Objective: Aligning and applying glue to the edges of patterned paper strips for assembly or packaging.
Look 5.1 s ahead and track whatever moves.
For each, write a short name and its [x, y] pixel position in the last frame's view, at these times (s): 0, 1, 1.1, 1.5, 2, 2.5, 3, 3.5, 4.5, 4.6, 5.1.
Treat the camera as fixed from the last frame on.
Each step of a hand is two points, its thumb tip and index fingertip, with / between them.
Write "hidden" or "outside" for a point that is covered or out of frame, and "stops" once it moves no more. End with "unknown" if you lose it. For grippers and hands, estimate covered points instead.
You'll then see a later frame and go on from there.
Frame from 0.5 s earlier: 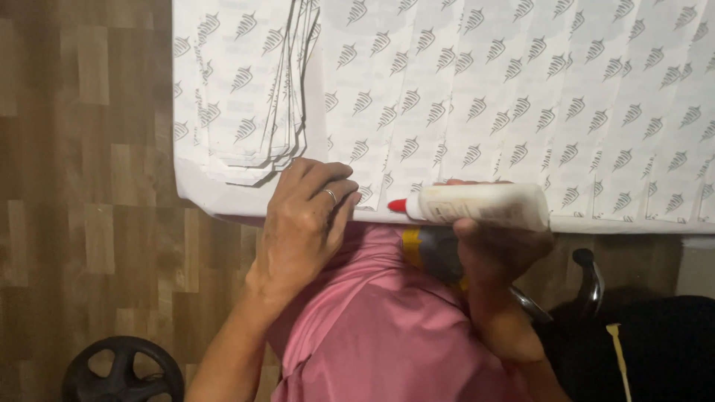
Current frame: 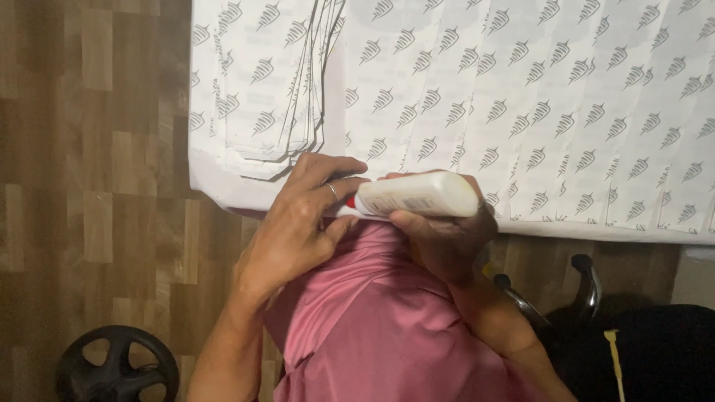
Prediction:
white glue bottle with red tip: [416, 195] [475, 212] [515, 219] [695, 294] outside outside stops
left hand: [356, 215]/[371, 183] [337, 194]/[368, 185] [340, 199]/[367, 188] [455, 220]/[480, 211] outside outside [699, 227]/outside [713, 221]/outside [692, 238]/[714, 238] [703, 228]/outside [694, 231]/outside
right hand: [397, 209]/[426, 184] [470, 222]/[486, 231] [517, 235]/[527, 257] [707, 294]/outside outside outside outside outside outside outside outside

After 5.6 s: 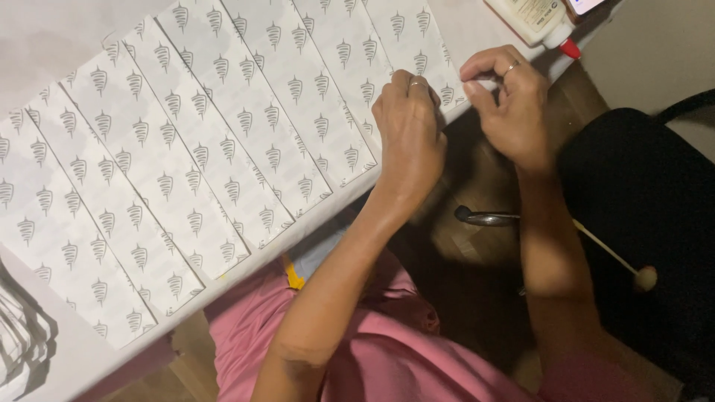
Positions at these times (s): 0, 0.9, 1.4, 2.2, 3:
left hand: [417, 129]/[433, 111] [392, 150]/[396, 151] [393, 144]/[387, 146] [382, 152]/[391, 154] [376, 139]/[385, 134]
right hand: [466, 87]/[466, 76] [414, 131]/[414, 123] [414, 123]/[416, 119] [420, 123]/[422, 124] [416, 115]/[412, 113]

